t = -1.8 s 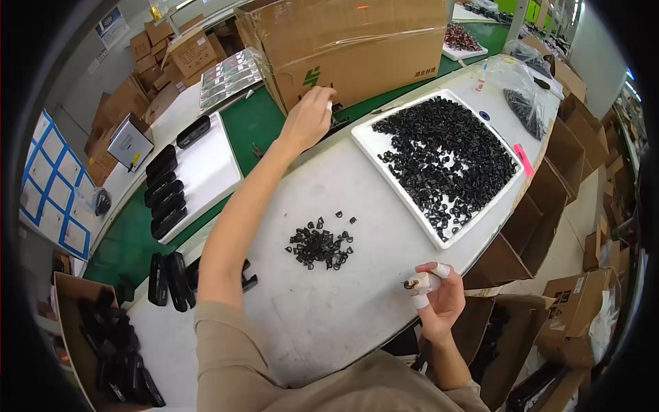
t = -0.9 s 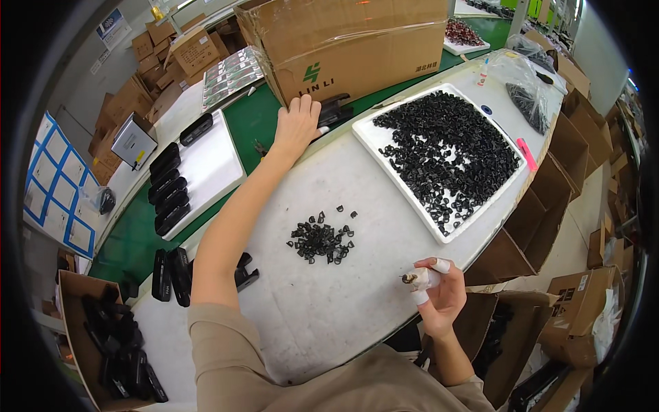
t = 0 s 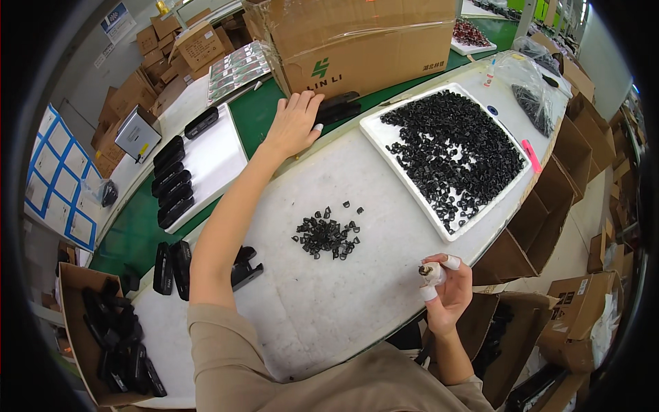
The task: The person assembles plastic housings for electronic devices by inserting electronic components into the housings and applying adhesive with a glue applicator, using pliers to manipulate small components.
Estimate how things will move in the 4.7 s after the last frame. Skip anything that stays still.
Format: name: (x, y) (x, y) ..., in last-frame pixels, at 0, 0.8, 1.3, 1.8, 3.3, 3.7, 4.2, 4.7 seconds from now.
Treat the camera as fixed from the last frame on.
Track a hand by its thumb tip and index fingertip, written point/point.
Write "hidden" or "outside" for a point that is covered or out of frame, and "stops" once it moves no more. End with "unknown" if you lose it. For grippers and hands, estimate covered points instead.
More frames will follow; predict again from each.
small glue bottle with taped nozzle: (432, 273) (433, 231) (433, 227) (447, 240) (420, 255) stops
black plastic fan housing: (247, 273) (228, 278) (230, 273) (229, 275) (266, 291) (267, 288) (272, 286) (274, 286)
left hand: (318, 126)/(321, 97) (246, 289)/(226, 255) (247, 286)/(229, 258) (243, 285)/(219, 260) (273, 302)/(256, 272) (271, 301)/(256, 275) (270, 304)/(264, 281) unknown
right hand: (421, 287)/(443, 259) (423, 247)/(434, 218) (428, 246)/(461, 205) (432, 255)/(475, 214) (334, 257)/(310, 217) (338, 271)/(317, 241) (313, 288)/(303, 272) (338, 300)/(320, 294)

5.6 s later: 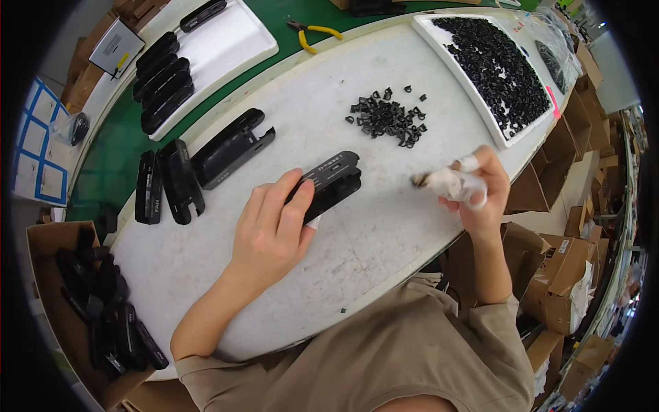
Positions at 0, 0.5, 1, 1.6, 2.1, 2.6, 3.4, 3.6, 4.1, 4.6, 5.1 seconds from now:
small glue bottle with taped nozzle: (453, 185) (408, 172) (404, 173) (505, 157) (486, 148) (490, 149) (484, 152) stops
black plastic fan housing: (323, 186) (324, 191) (325, 192) (304, 187) (349, 190) (353, 200) (348, 195) (347, 197) (353, 205) (354, 207) (352, 202)
small black plastic clip: hidden hidden hidden (337, 178) (333, 152) (322, 180) (312, 185) (309, 190) (314, 200) (317, 195) (317, 191)
left hand: (301, 214)/(308, 182) (298, 219)/(311, 191) (300, 213)/(311, 191) (309, 223)/(285, 189) (296, 213)/(299, 169) (301, 225)/(300, 213) (306, 235)/(301, 227) (307, 239)/(303, 232) (310, 247)/(308, 243) (305, 246)/(300, 245) (307, 237)/(303, 241)
right hand: (459, 195)/(463, 164) (384, 168)/(409, 170) (380, 171)/(408, 172) (516, 162)/(491, 142) (475, 159)/(516, 123) (472, 163)/(524, 128) (396, 127)/(372, 113) (384, 129)/(365, 117) (383, 130)/(364, 118) (378, 138)/(365, 114) (381, 142)/(379, 111)

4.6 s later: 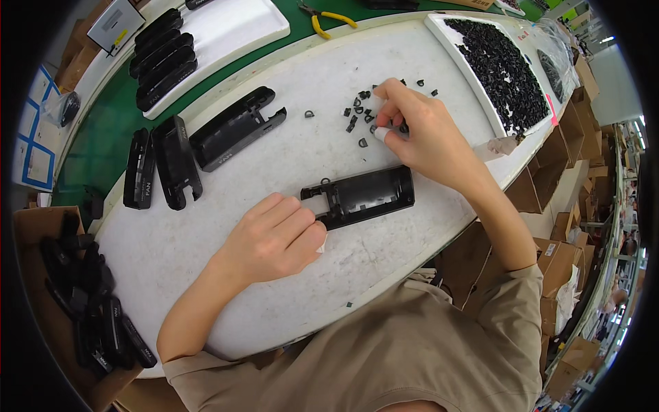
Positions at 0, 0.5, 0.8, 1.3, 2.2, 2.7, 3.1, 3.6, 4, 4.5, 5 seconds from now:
black plastic fan housing: (361, 197) (361, 191) (369, 180) (369, 184) (369, 185) (367, 181) (371, 179) (371, 179) (372, 179) (372, 177) (379, 181)
small black plastic clip: (374, 129) (387, 128) (338, 221) hidden hidden (337, 214) hidden hidden hidden hidden hidden
left hand: (309, 236)/(305, 235) (312, 226)/(309, 230) (317, 225)/(312, 235) (317, 224)/(311, 234) (319, 235)/(323, 224) (317, 236)/(324, 223) (323, 233)/(329, 223) (322, 232)/(328, 223) stops
right hand: (390, 128)/(380, 102) (397, 131)/(399, 99) (363, 228)/(352, 221) (364, 230)/(344, 220) (365, 233)/(341, 207) (371, 228)/(350, 203) (363, 226)/(349, 205) (358, 222)/(346, 206) (359, 215)/(347, 206) (358, 215)/(344, 205) (352, 226)/(343, 216)

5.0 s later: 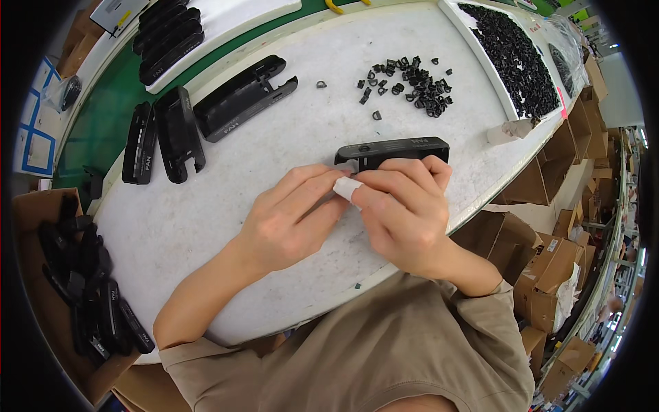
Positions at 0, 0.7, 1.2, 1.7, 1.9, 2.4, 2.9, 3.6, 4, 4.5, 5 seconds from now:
small glue bottle with taped nozzle: (509, 131) (509, 131) (509, 131) (509, 131) (509, 131) (510, 130) (494, 207) (430, 201) (429, 200) (532, 159) (512, 147)
black plastic fan housing: (391, 157) (394, 168) (396, 174) (397, 171) (393, 172) (390, 163) (382, 155) (383, 157) (382, 155) (372, 142) (373, 137)
left hand: (329, 204)/(333, 197) (336, 205)/(338, 199) (342, 212)/(339, 208) (339, 211)/(338, 203) (337, 208)/(339, 200) (331, 197)/(326, 197) (333, 200)/(326, 208) (335, 208)/(324, 219) (334, 206)/(324, 219) (313, 189)/(309, 180) (310, 192)/(329, 152)
right hand: (362, 202)/(354, 190) (395, 201)/(392, 180) (392, 218)/(378, 191) (388, 213)/(375, 190) (409, 208)/(406, 189) (492, 139)/(534, 129) (517, 207)/(500, 185) (409, 203)/(433, 182) (409, 203)/(433, 182) (540, 179)/(523, 152) (497, 153)/(510, 127)

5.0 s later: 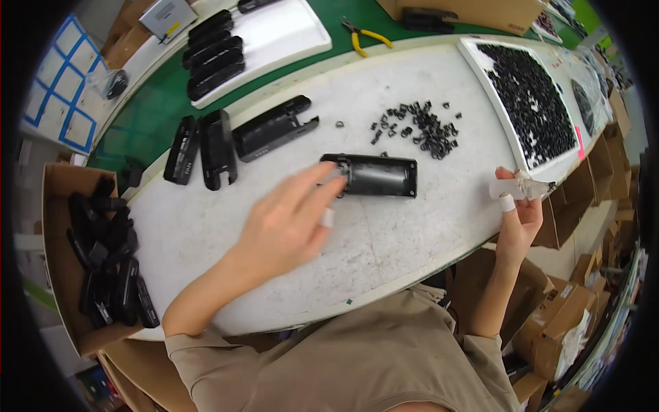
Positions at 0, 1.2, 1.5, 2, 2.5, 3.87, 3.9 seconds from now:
small glue bottle with taped nozzle: (517, 188) (493, 191) (492, 192) (497, 192) (498, 189) (509, 160) (509, 160)
black plastic fan housing: (371, 175) (349, 176) (289, 22) (266, 7) stops
black plastic fan housing: (273, 128) (273, 128) (273, 128) (273, 128) (273, 128) (348, 196) (350, 195)
left hand: (319, 215)/(337, 183) (325, 211)/(324, 200) (266, 40)/(266, 30) (251, 17)/(254, 14) (293, 84)/(283, 52) (337, 215)/(340, 175) (337, 215)/(341, 175)
right hand: (501, 194)/(517, 168) (473, 198)/(491, 179) (474, 199)/(491, 180) (478, 199)/(494, 184) (480, 196)/(491, 181) (498, 204)/(518, 195) (488, 206)/(507, 197)

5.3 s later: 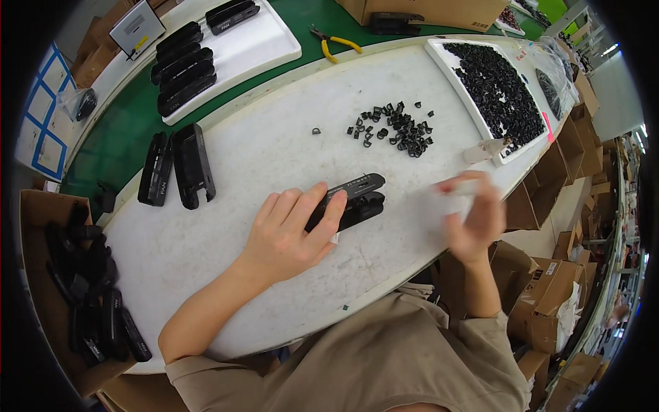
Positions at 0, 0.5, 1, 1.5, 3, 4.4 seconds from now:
small glue bottle with taped nozzle: (483, 151) (483, 162) (430, 198) (417, 200) (483, 157) (483, 163)
black plastic fan housing: (342, 206) (343, 204) (349, 208) (348, 207) (372, 219) (369, 214)
small black plastic clip: (398, 180) (398, 180) (398, 180) (398, 180) (398, 180) (343, 193)
left hand: (322, 228)/(341, 192) (320, 230)/(339, 192) (321, 227)/(343, 203) (322, 225)/(343, 205) (360, 288)/(376, 248) (321, 242)/(322, 233)
right hand: (446, 200)/(459, 183) (470, 172)/(491, 152) (421, 192)/(429, 189) (404, 200)/(415, 193) (472, 174)/(480, 147) (330, 124)/(310, 106)

